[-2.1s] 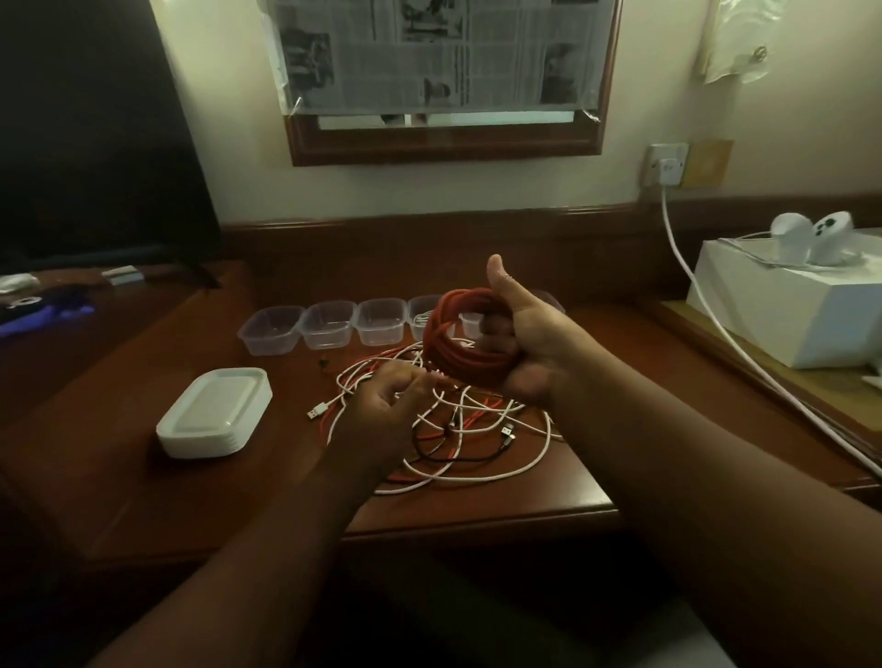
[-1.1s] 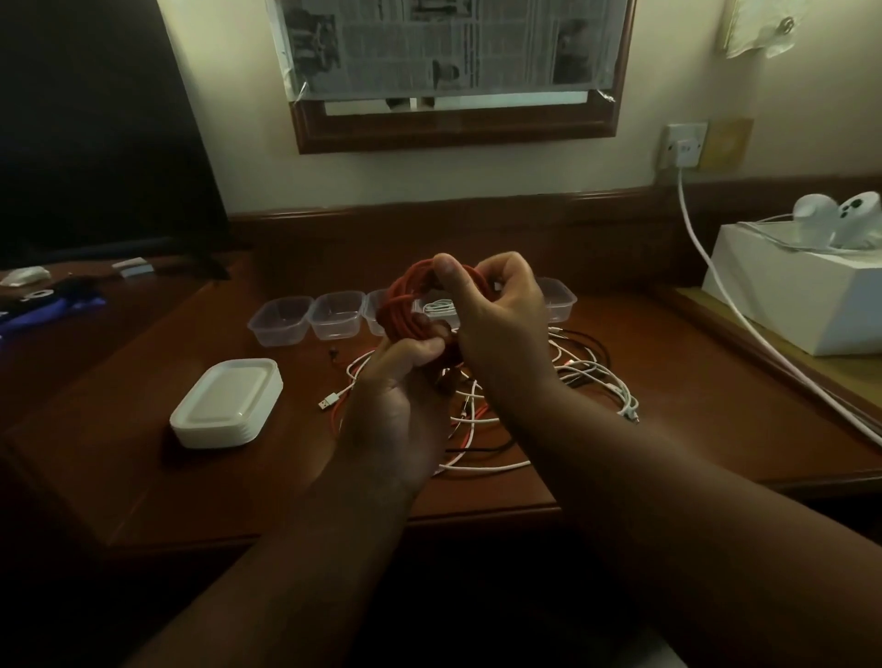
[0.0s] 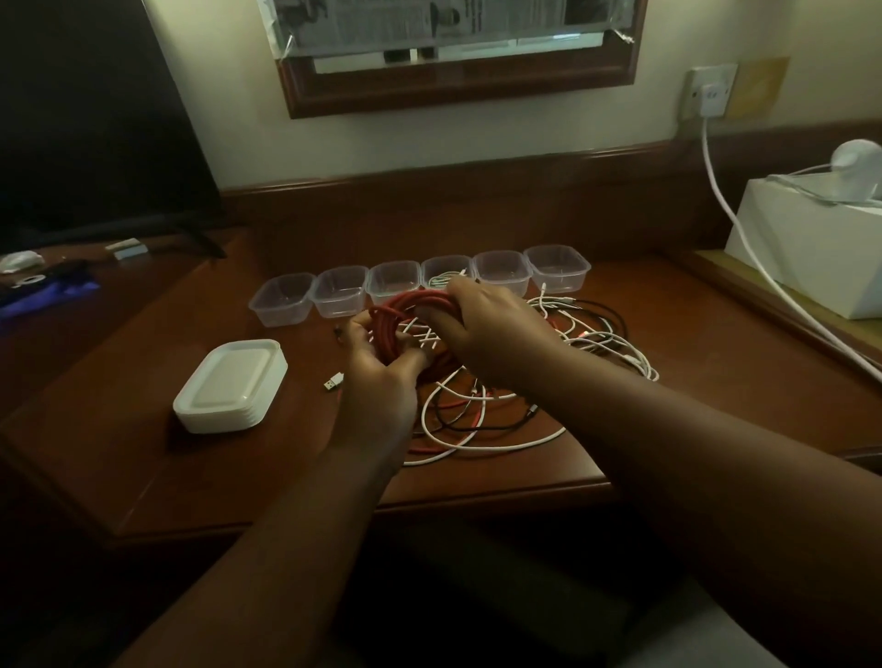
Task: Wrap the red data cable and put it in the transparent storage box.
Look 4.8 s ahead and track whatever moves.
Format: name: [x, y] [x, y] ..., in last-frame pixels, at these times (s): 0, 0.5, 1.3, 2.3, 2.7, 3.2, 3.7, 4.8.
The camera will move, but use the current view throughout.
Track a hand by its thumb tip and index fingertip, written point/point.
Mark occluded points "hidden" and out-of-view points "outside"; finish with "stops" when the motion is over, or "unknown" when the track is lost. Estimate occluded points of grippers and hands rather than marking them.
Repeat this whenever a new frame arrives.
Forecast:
red data cable: [411, 328] [422, 305] [460, 295] [471, 292] [475, 278] [461, 278] [452, 287] [458, 288]
left hand: [424, 343]/[399, 300] [428, 319]/[403, 259] [439, 330]/[444, 338] [445, 330]/[455, 328] [470, 297]/[454, 283] [456, 293]/[456, 282] [457, 312]/[446, 282] [455, 332]/[470, 310]
right hand: [417, 306]/[438, 314] [423, 302]/[445, 280] [462, 259]/[472, 291] [488, 277]/[468, 305] [489, 284]/[465, 306] [473, 275]/[461, 286] [461, 285]/[453, 288] [463, 283]/[455, 282]

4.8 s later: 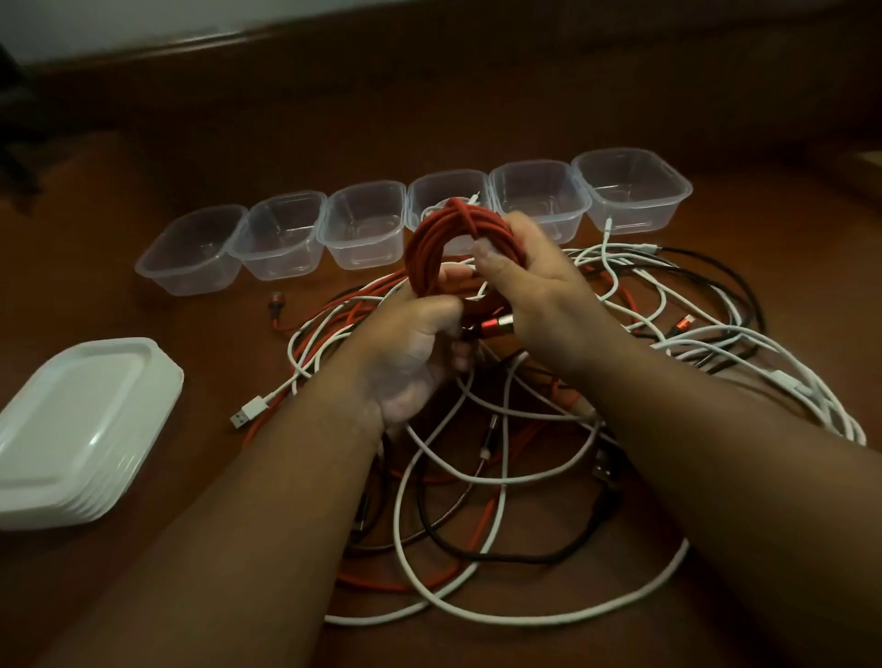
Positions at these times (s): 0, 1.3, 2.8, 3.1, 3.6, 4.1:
red data cable: [462, 251] [452, 260] [451, 286] [461, 303] [452, 317] [465, 331]
left hand: [457, 333]/[485, 295] [473, 260]/[422, 218] [453, 244]/[440, 211] [457, 255]/[452, 229] [449, 258]/[453, 244] [460, 279]/[471, 263]
right hand: [472, 241]/[457, 237] [473, 250]/[456, 262] [456, 266]/[451, 250] [457, 279]/[456, 270] [442, 278]/[446, 305] [478, 256]/[463, 282]

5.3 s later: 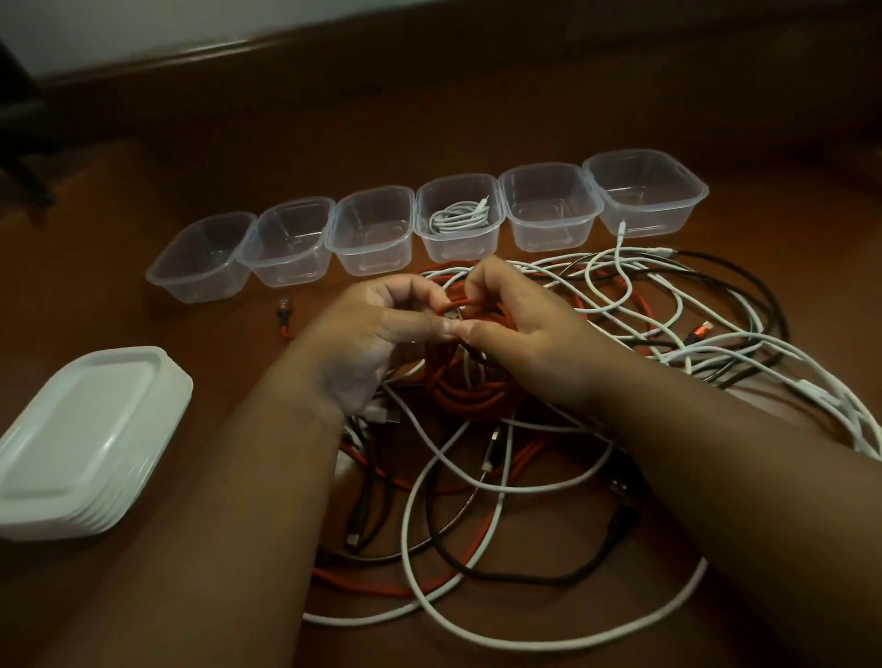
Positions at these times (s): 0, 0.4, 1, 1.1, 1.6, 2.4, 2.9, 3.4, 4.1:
red data cable: [469, 361] [465, 353] [465, 343] [467, 350] [472, 353] [459, 364] [469, 341] [454, 348] [443, 349]
left hand: [461, 334]/[453, 311] [458, 309]/[461, 291] [430, 277]/[469, 271] [433, 291]/[479, 283] [451, 298]/[467, 296] [425, 259]/[428, 231] [461, 269]/[477, 279] [433, 246]/[453, 279] [405, 164]/[440, 215]
right hand: [447, 323]/[457, 308] [445, 346]/[456, 299] [450, 326]/[460, 292] [455, 333]/[454, 295] [458, 332]/[463, 305] [454, 353]/[448, 308] [459, 304]/[468, 284] [438, 325]/[450, 285] [421, 349]/[409, 317]

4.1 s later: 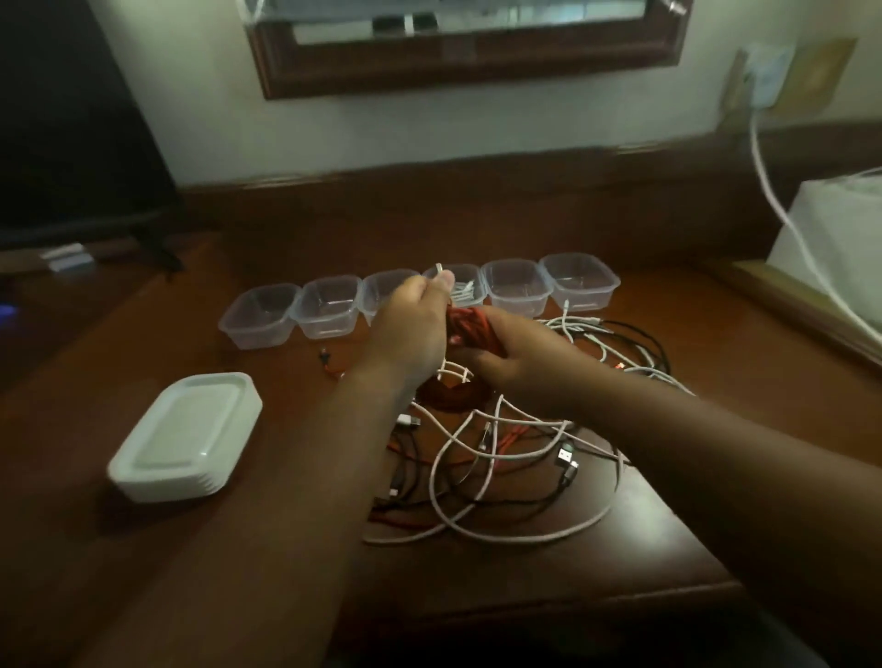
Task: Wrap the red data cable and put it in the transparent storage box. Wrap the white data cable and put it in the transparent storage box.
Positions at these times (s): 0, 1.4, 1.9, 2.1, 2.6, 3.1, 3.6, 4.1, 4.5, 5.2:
red data cable: [462, 355] [570, 297] [576, 262] [572, 280] stops
white data cable: [568, 328] [568, 328] [568, 328] [568, 328] [568, 328] [568, 328] [568, 328] [562, 319] [554, 163] [523, 203]
left hand: [449, 263]/[459, 287] [567, 220]/[576, 250] [557, 295]/[553, 295] [553, 296]/[549, 297] [556, 309]/[546, 308] [545, 318]/[537, 286] [549, 322]/[534, 312] [551, 304]/[550, 306] [482, 282]/[478, 288] [475, 197]/[480, 211]
right hand: [452, 353]/[445, 337] [584, 268]/[587, 280] [586, 261]/[583, 247] [589, 276]/[578, 262] [585, 283]/[578, 278] [566, 305]/[559, 277] [573, 298]/[572, 282] [572, 331]/[566, 327] [627, 157]/[644, 182] [506, 343]/[518, 409]

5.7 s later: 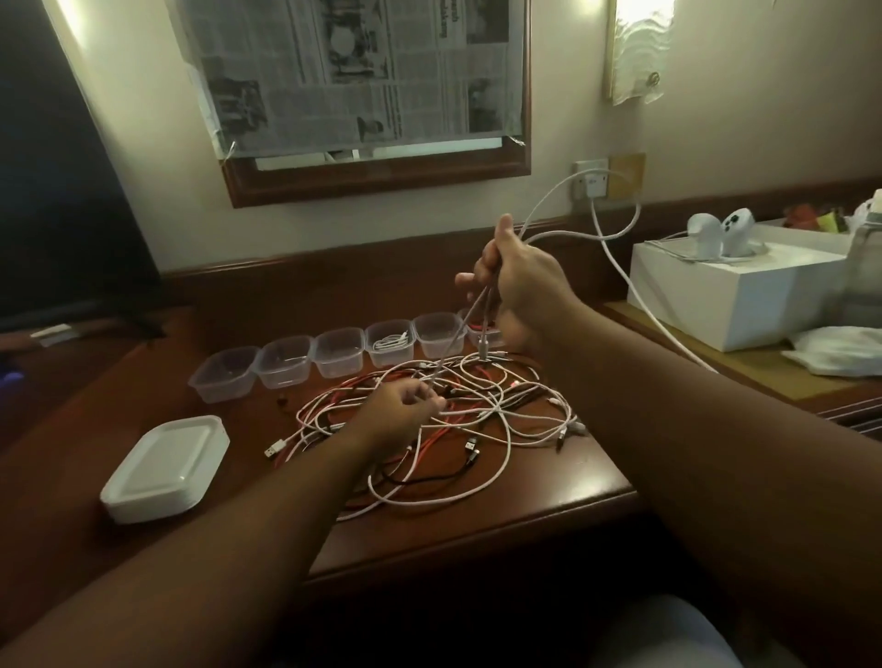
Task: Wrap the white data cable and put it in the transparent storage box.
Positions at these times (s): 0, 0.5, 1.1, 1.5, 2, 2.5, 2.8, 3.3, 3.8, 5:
white data cable: [544, 227] [427, 311] [487, 295] [459, 306] [385, 466] [415, 435] [420, 488] [424, 453] [368, 490] [450, 400]
left hand: [441, 399]/[441, 408] [416, 316]/[408, 302] [459, 390]/[450, 385] [374, 373]/[380, 392] [353, 339]/[346, 368] [373, 321]/[395, 336] [421, 344]/[433, 358] [425, 407]/[444, 404] [399, 412]/[400, 407] [456, 457]/[460, 493]
right hand: [501, 218]/[481, 259] [403, 406]/[420, 379] [446, 295]/[437, 324] [426, 377]/[415, 367] [505, 553]/[408, 472] [414, 359]/[425, 378] [396, 370]/[380, 400] [421, 320]/[393, 324] [388, 384]/[421, 453] [458, 265]/[432, 296]

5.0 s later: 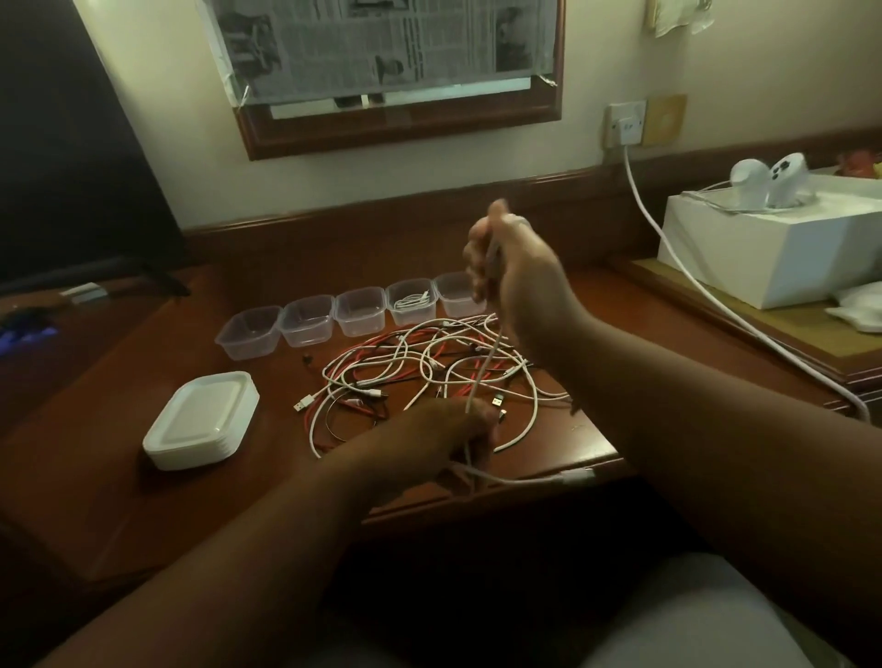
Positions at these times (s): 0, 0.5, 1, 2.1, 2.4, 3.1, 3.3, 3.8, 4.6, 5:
white data cable: [485, 351] [442, 378] [470, 322] [452, 310] [463, 279] [410, 318] [408, 303] [424, 331] [430, 334] [423, 325]
left hand: [492, 408]/[496, 443] [437, 372]/[430, 376] [462, 395]/[477, 379] [421, 257]/[472, 279] [435, 324]/[465, 336] [421, 312]/[425, 316] [413, 298]/[413, 305] [414, 304]/[421, 324] [413, 310]/[418, 332] [406, 307]/[410, 326]
right hand: [497, 207]/[468, 241] [433, 349]/[474, 385] [462, 235]/[459, 267] [445, 214]/[433, 258] [422, 306]/[434, 324] [406, 313]/[416, 322] [408, 289]/[407, 308] [424, 296]/[418, 319] [428, 310]/[420, 322] [425, 303]/[417, 315]

